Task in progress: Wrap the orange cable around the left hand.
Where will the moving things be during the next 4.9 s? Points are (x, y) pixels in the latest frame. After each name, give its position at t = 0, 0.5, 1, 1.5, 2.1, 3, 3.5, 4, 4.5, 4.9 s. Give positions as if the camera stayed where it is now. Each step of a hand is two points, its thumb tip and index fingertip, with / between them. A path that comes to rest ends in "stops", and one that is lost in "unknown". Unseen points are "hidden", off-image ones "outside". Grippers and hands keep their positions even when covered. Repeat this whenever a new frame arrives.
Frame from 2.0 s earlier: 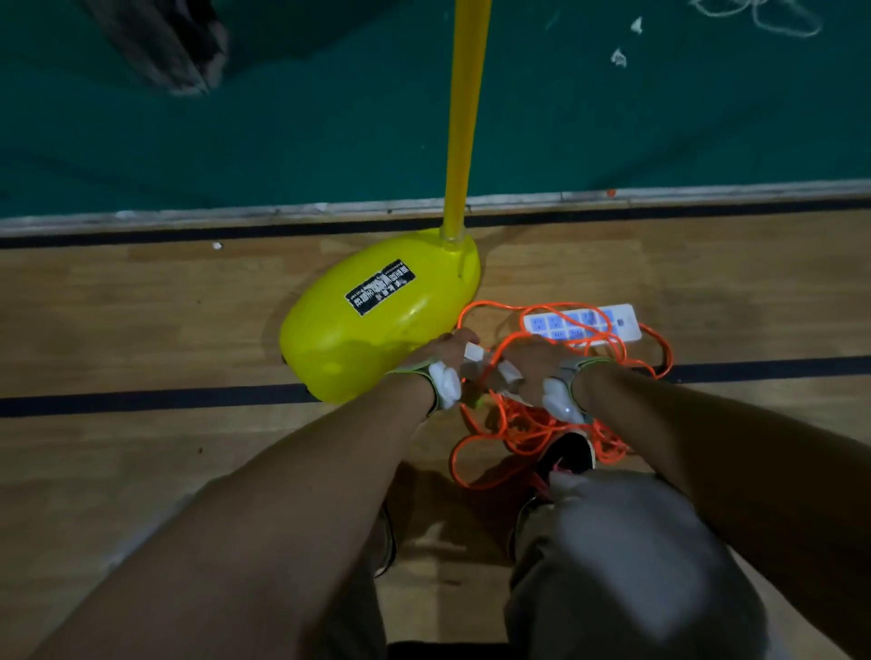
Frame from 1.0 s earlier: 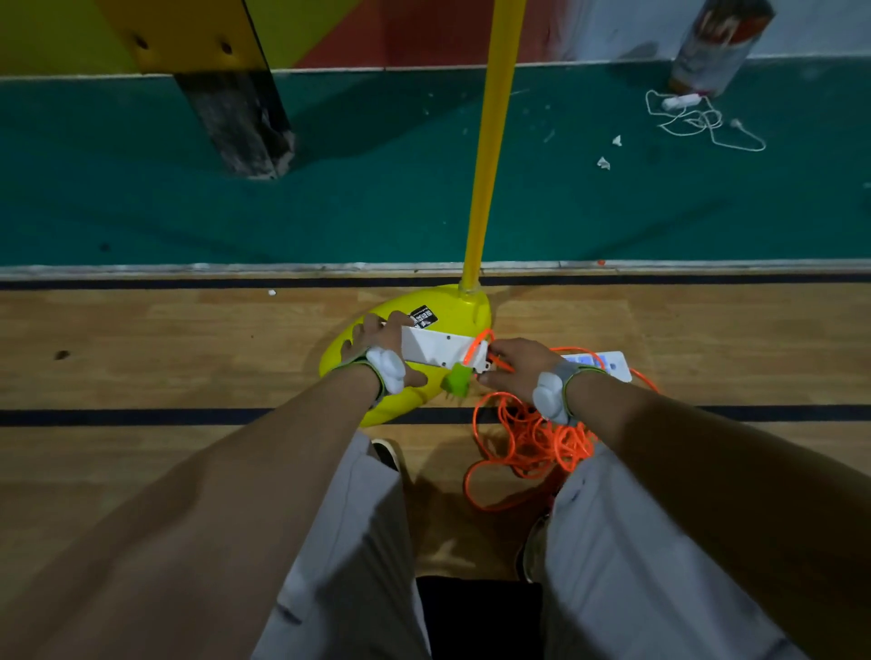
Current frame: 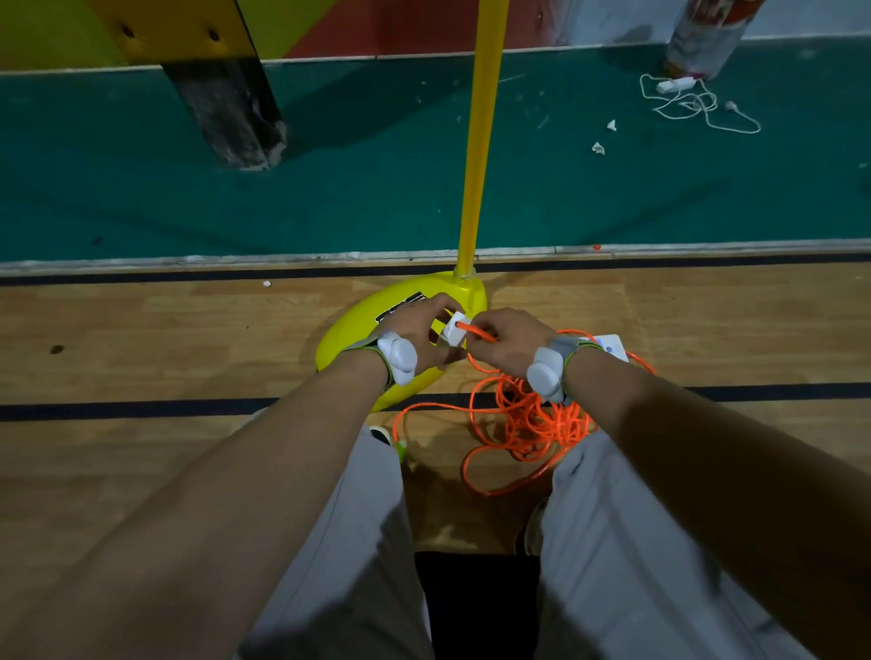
orange extension cable with white power strip: (463, 328) (444, 323) (446, 357) (435, 332) (451, 344) (419, 325) (413, 342) (431, 348) (436, 354) (439, 360)
left hand: (470, 336)/(461, 317) (439, 329)/(432, 325) (455, 328)/(451, 338) (462, 308)/(451, 351) (452, 267)/(496, 280) (382, 237)/(390, 241) (404, 229)/(418, 257) (448, 259)/(480, 342) (456, 262)/(455, 328) (471, 302)/(449, 325)
right hand: (460, 330)/(474, 349) (493, 346)/(484, 349) (486, 361)/(488, 367) (489, 295)/(481, 289) (482, 364)/(491, 373) (469, 372)/(499, 379) (464, 332)/(463, 336) (459, 309)/(467, 285) (473, 305)/(484, 297) (476, 337)/(462, 327)

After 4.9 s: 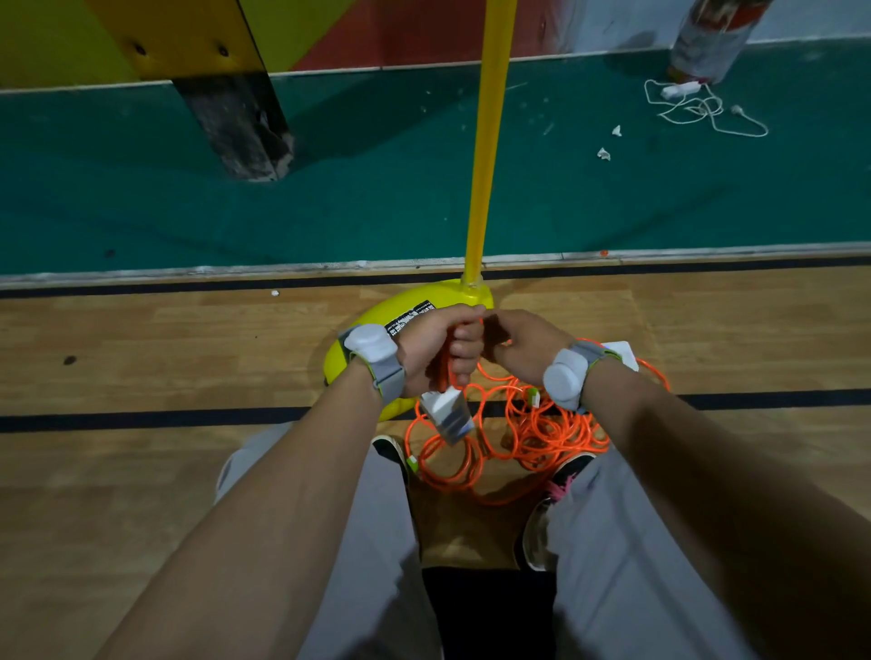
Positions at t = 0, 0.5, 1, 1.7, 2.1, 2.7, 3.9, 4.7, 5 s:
orange extension cable with white power strip: (449, 370) (449, 366) (442, 349) (432, 336) (424, 327) (414, 313) (423, 334) (439, 361) (434, 365)
left hand: (482, 313)/(460, 336) (468, 287)/(452, 311) (443, 264)/(447, 286) (417, 258)/(427, 272) (394, 250)/(410, 261) (397, 258)/(405, 247) (420, 251)/(407, 278) (463, 276)/(481, 362) (477, 289)/(460, 342)
right hand: (486, 347)/(472, 337) (468, 346)/(468, 355) (461, 321)/(492, 362) (462, 358)/(485, 373) (467, 373)/(483, 388) (464, 366)/(486, 391) (469, 330)/(487, 342) (468, 308)/(485, 298) (486, 313)/(479, 304)

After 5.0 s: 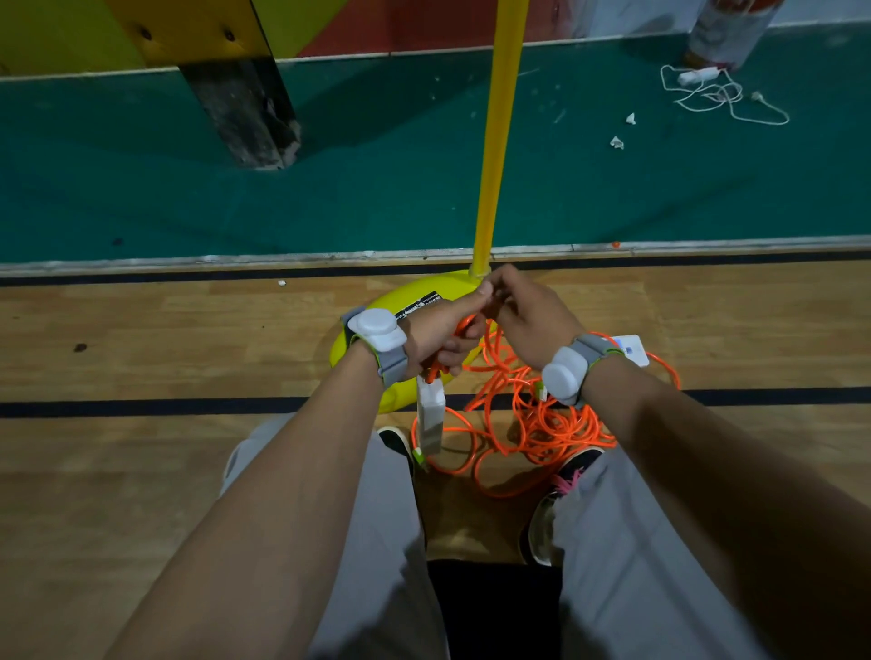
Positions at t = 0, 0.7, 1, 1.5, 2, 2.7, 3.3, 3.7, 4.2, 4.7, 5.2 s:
orange extension cable with white power strip: (442, 357) (441, 337) (437, 332) (431, 317) (421, 307) (409, 294) (398, 288) (403, 305) (437, 310) (450, 331) (449, 334)
left hand: (488, 280)/(470, 334) (462, 247)/(450, 296) (447, 240)/(444, 286) (415, 227)/(421, 267) (382, 220)/(400, 251) (357, 222)/(383, 232) (366, 218)/(384, 207) (385, 219)/(394, 226) (442, 234)/(464, 281) (464, 255)/(478, 323) (474, 269)/(458, 322)
right hand: (497, 304)/(490, 295) (479, 333)/(481, 346) (473, 323)/(481, 350) (466, 328)/(495, 356) (470, 343)/(498, 368) (472, 353)/(496, 368) (476, 349)/(504, 365) (468, 326)/(502, 336) (471, 290)/(480, 295) (489, 271)/(499, 269) (505, 285)/(488, 275)

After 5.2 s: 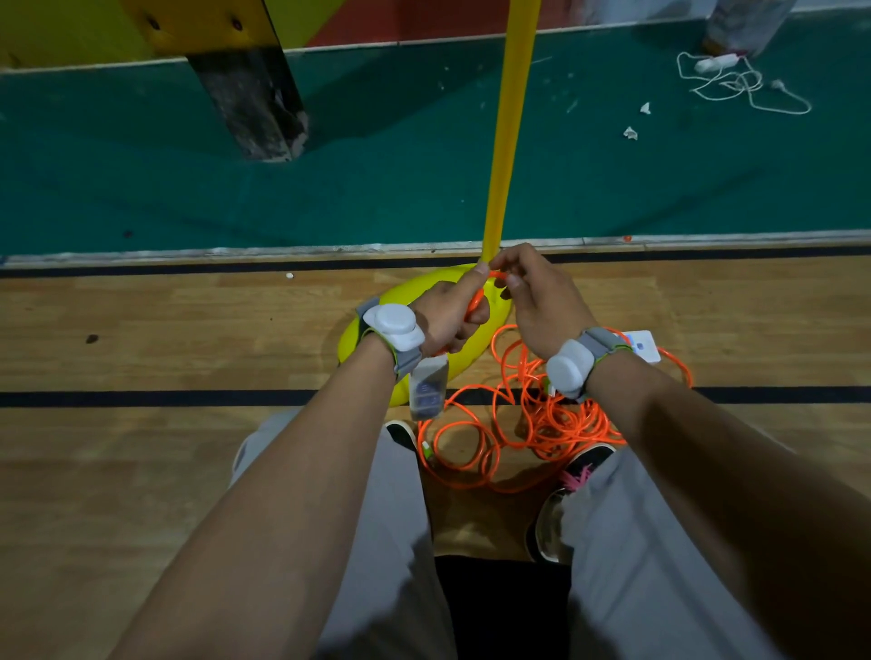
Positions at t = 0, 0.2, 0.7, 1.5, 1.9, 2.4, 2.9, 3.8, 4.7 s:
orange extension cable with white power strip: (457, 329) (458, 324) (456, 325) (444, 311) (427, 294) (411, 283) (410, 278) (409, 293) (449, 310)
left hand: (484, 263)/(467, 316) (475, 262)/(466, 317) (471, 256)/(464, 305) (430, 228)/(437, 269) (383, 217)/(403, 250) (372, 229)/(392, 237) (373, 220)/(395, 232) (395, 218)/(415, 246) (447, 217)/(482, 302)
right hand: (516, 279)/(498, 269) (506, 309)/(490, 294) (499, 314)/(497, 306) (481, 337)/(502, 354) (468, 340)/(505, 386) (467, 346)/(502, 371) (474, 350)/(497, 380) (473, 340)/(521, 354) (482, 256)/(495, 271)

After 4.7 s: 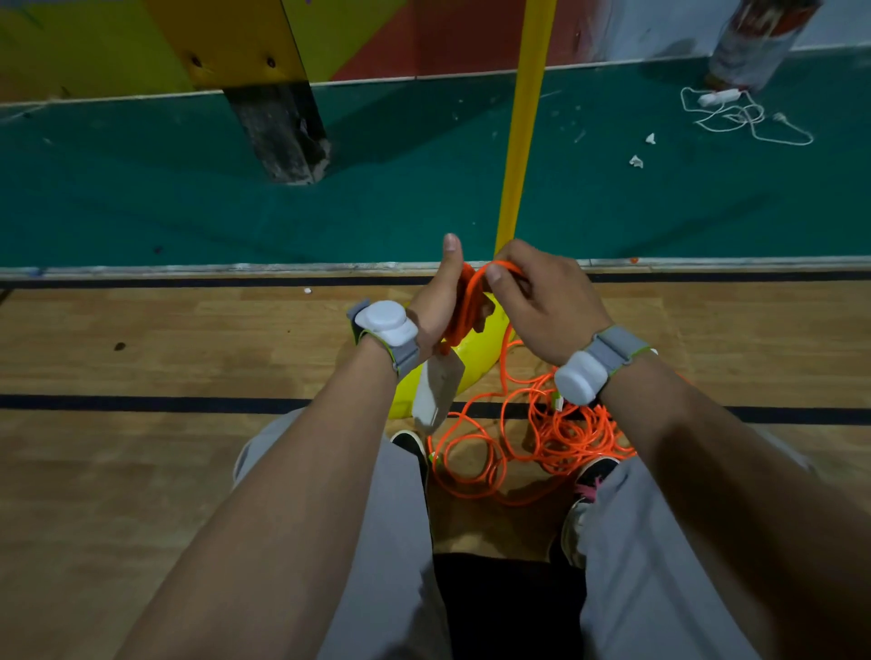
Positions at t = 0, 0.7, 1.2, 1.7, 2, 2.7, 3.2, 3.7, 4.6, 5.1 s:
orange extension cable with white power strip: (461, 316) (469, 319) (469, 292) (465, 288) (459, 282) (456, 274) (441, 267) (436, 264) (427, 247) (417, 246)
left hand: (461, 232)/(491, 311) (490, 242)/(474, 296) (467, 229)/(468, 271) (460, 228)/(462, 264) (448, 222)/(453, 254) (446, 211)/(452, 244) (420, 202)/(439, 231) (421, 203)/(439, 222) (431, 203)/(450, 209) (433, 206)/(444, 217)
right hand: (492, 267)/(503, 280) (499, 257)/(497, 255) (505, 296)/(484, 284) (494, 300)/(490, 296) (485, 301)/(484, 309) (475, 307)/(485, 310) (478, 326)/(487, 332) (469, 322)/(495, 338) (470, 319)/(504, 335) (471, 304)/(509, 320)

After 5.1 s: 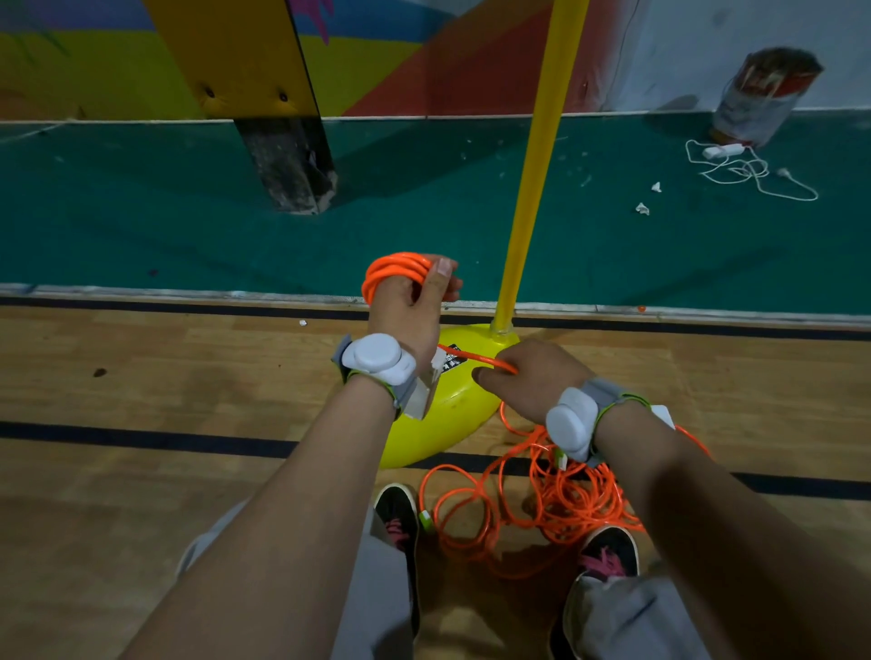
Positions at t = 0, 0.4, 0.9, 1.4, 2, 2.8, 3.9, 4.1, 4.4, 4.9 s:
orange extension cable with white power strip: (419, 302) (411, 309) (437, 317) (462, 347) (464, 352) (464, 336) (437, 318) (432, 316) (433, 308) (422, 297)
left hand: (439, 260)/(450, 271) (439, 265)/(435, 299) (428, 249)/(469, 317) (456, 265)/(498, 344) (484, 272)/(473, 351) (467, 273)/(463, 323) (421, 248)/(440, 285) (418, 247)/(441, 280) (418, 249)/(441, 272) (427, 251)/(446, 278)
right hand: (475, 368)/(518, 390) (474, 336)/(490, 351) (475, 313)/(477, 321) (483, 303)/(500, 297) (513, 324)/(495, 312) (488, 357)/(475, 348) (470, 382)/(477, 377) (465, 385)/(474, 380) (457, 383)/(475, 390) (459, 395)/(475, 392)

